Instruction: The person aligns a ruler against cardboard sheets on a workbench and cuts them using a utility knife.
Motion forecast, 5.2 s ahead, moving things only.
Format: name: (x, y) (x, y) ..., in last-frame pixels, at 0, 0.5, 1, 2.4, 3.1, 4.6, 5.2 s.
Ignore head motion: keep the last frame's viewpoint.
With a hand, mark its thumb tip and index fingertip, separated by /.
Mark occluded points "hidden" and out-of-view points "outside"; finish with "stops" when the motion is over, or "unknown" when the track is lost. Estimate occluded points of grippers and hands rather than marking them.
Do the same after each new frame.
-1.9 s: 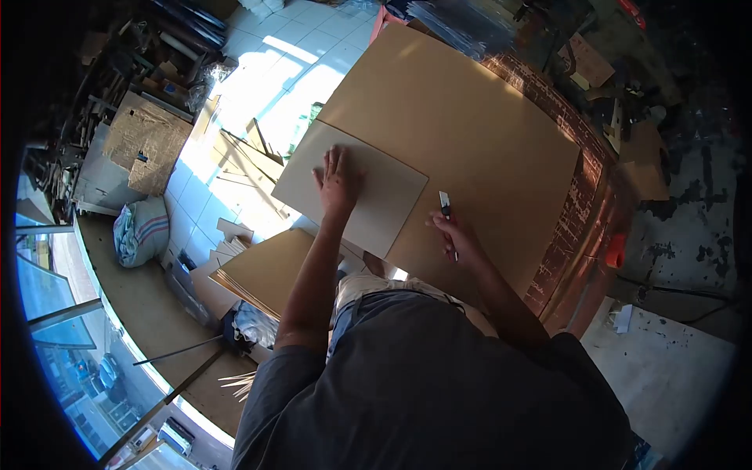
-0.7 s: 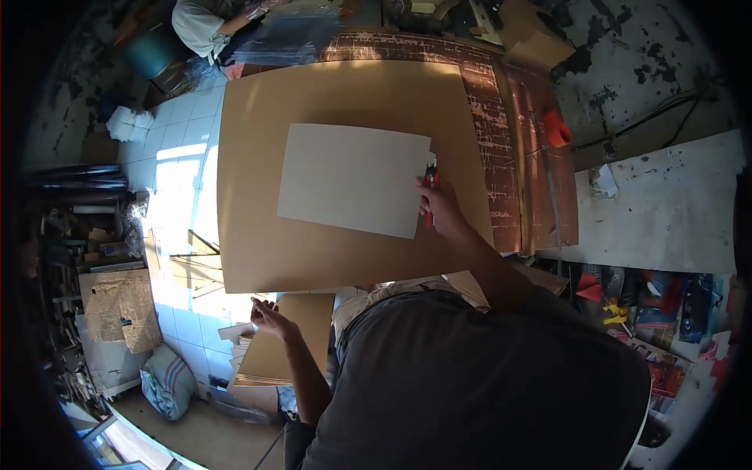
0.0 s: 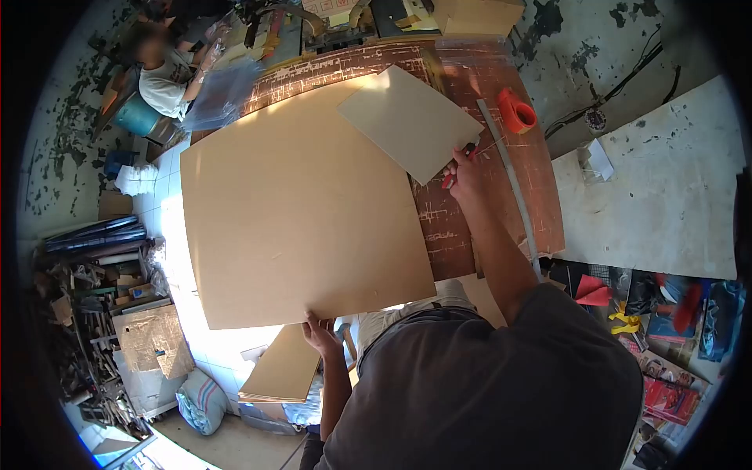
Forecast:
large brown cardboard sheet: (301, 202) (291, 222) (302, 213) (290, 233) (290, 231) (302, 226) (302, 226)
red utility knife: (458, 166) (480, 152) (480, 192) (492, 211) (375, 234) (425, 218) (425, 218)
long brown and yellow ruler: (457, 164) (457, 164) (457, 164) (407, 185) (316, 254) (328, 250) (327, 251)
left hand: (305, 311)/(308, 308) (323, 308)/(318, 304) (314, 315)/(311, 310) (307, 315)/(313, 315) (293, 305)/(279, 311) (285, 240)/(253, 255) unknown
right hand: (454, 145)/(455, 147) (466, 157)/(470, 151) (461, 205)/(483, 190) (481, 220)/(485, 212) (372, 249)/(379, 239) (420, 236)/(428, 226) (421, 233)/(427, 224)

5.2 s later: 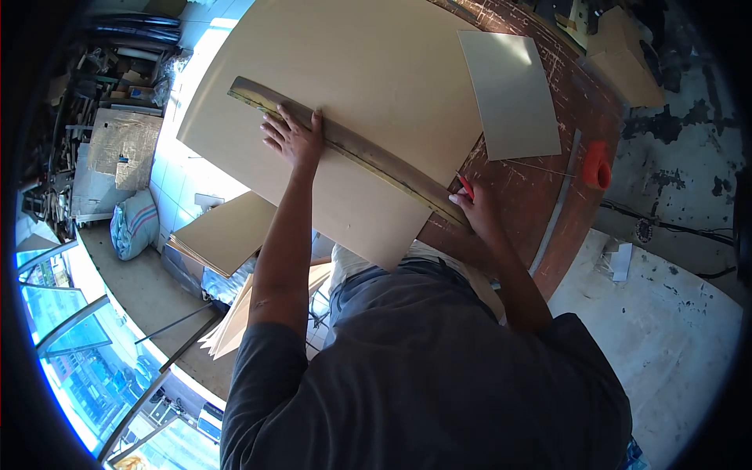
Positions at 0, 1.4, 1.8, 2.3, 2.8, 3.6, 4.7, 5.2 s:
red utility knife: (466, 186) (469, 184) (470, 184) (468, 184) (449, 154) (296, 100) (443, 184) (446, 157)
right hand: (453, 196)/(464, 192) (452, 195)/(462, 194) (452, 196)/(463, 195) (452, 197)/(463, 190) (445, 160)/(452, 151) (304, 105)/(310, 100) (450, 191)/(457, 187) (451, 166)/(456, 160)

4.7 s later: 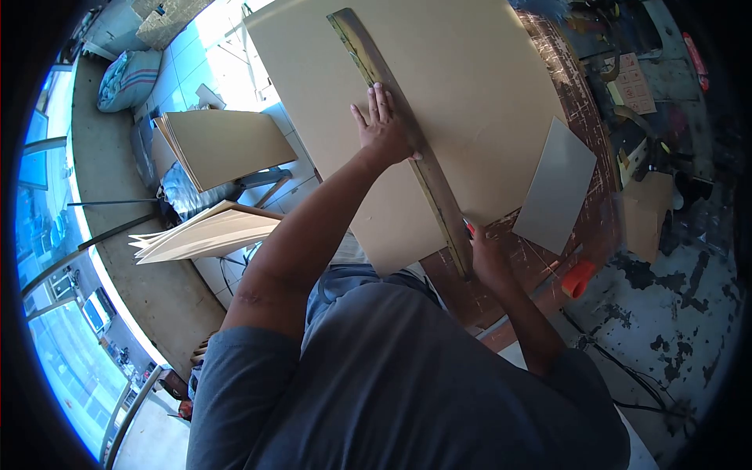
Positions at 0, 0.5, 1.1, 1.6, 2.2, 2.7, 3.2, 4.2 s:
red utility knife: (471, 230) (498, 216) (433, 92) (394, 71) (398, 80) (463, 213) (453, 131) (390, 69)
right hand: (474, 240)/(480, 239) (498, 226)/(502, 223) (429, 97)/(437, 106) (390, 69)/(401, 81) (394, 84)/(402, 92) (457, 218)/(468, 220) (448, 134)/(458, 144) (387, 70)/(397, 79)

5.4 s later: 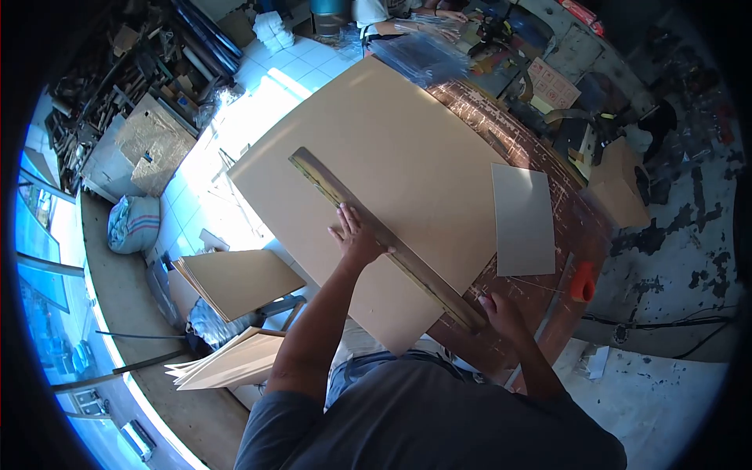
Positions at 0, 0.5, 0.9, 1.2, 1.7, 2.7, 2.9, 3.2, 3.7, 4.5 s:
large brown cardboard sheet: (376, 197) (376, 197) (376, 197) (376, 197) (376, 197) (380, 199) (390, 207) (394, 209) stops
red utility knife: (481, 296) (473, 299) (471, 291) (466, 296) (452, 283) (421, 255) (441, 272) (442, 270) (423, 273) (424, 274)
long brown and yellow ruler: (387, 241) (387, 240) (388, 242) (389, 243) (370, 231) (340, 201) (356, 213) (355, 207) (346, 203) (343, 191)
left hand: (393, 252)/(350, 207) (393, 253)/(352, 207) (392, 250)/(352, 207) (389, 252)/(352, 209) (369, 238)/(339, 210) (278, 213)/(277, 221) (293, 228)/(292, 235) (287, 229)/(274, 234) (321, 187)/(295, 167) (331, 186)/(305, 162)
right hand: (480, 300)/(488, 304) (461, 304)/(473, 298) (458, 300)/(467, 296) (456, 306)/(464, 300) (441, 293)/(449, 292) (411, 261)/(424, 262) (430, 277)/(442, 277) (431, 272)/(442, 272) (411, 280)/(423, 265) (415, 273)/(423, 258)

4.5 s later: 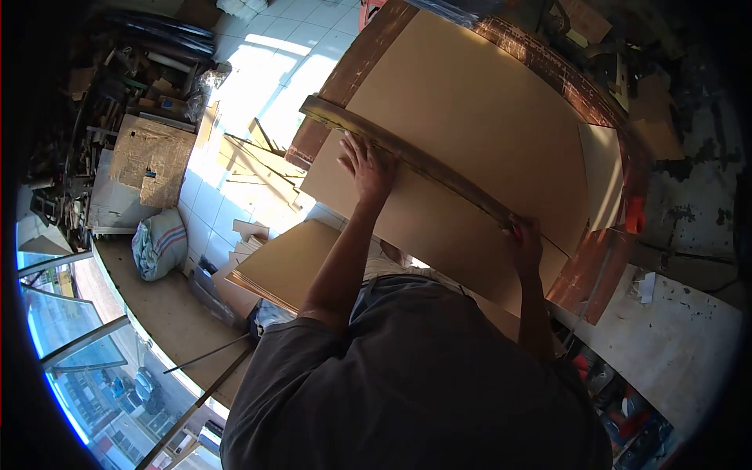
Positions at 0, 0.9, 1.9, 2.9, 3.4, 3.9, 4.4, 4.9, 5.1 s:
red utility knife: (516, 231) (513, 228) (512, 230) (513, 235) (512, 234) (513, 233) (513, 232) (509, 205) (471, 160)
left hand: (400, 154)/(361, 132) (377, 141)/(344, 121) (376, 141)/(346, 121) (392, 149)/(346, 120) (402, 154)/(353, 129) (409, 161)/(370, 135) (423, 166)/(371, 136) (430, 176)/(371, 137) (429, 175)/(370, 137)
right hand: (507, 231)/(513, 216) (508, 230)/(513, 215) (508, 229)/(513, 214) (510, 234)/(514, 218) (511, 233)/(513, 215) (508, 232)/(512, 215) (509, 232)/(513, 215) (510, 213)/(511, 198) (477, 175)/(472, 164)

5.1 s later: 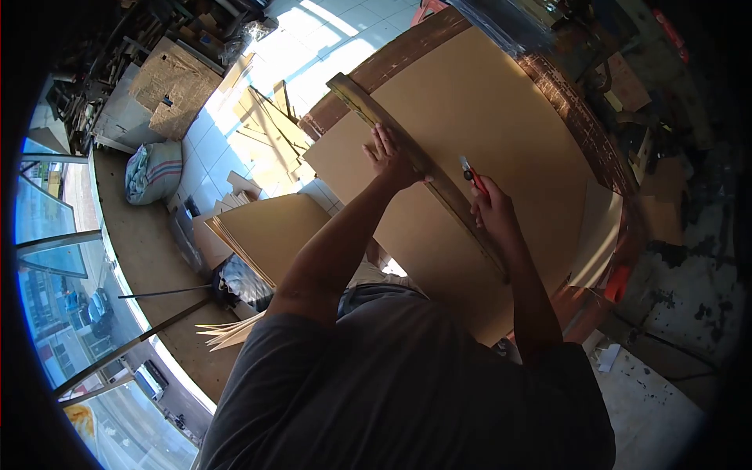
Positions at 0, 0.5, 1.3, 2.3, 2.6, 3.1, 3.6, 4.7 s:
red utility knife: (475, 179) (385, 100) (409, 130) (488, 181) (392, 99) (378, 99) (443, 163) (379, 98)
right hand: (476, 194)/(475, 183) (390, 107)/(397, 105) (419, 137)/(424, 137) (492, 190)/(501, 191) (399, 106)/(406, 105) (388, 109)/(391, 107) (449, 170)/(456, 169) (386, 106)/(392, 104)

